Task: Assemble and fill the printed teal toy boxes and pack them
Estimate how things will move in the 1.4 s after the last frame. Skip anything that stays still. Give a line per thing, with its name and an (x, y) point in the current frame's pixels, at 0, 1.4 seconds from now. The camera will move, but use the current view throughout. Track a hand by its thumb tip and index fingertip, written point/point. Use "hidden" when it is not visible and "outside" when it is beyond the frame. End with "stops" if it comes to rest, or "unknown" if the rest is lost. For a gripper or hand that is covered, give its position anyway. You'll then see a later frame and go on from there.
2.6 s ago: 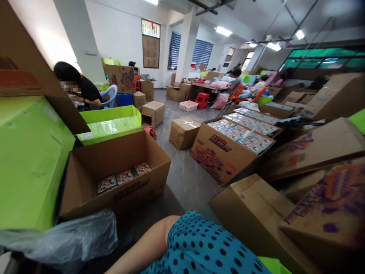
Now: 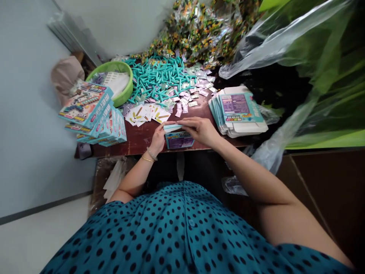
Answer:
printed teal toy box: (179, 136) (67, 100)
left hand: (170, 126)/(174, 124) (94, 118)/(86, 105)
right hand: (182, 127)/(176, 123) (197, 151)/(192, 147)

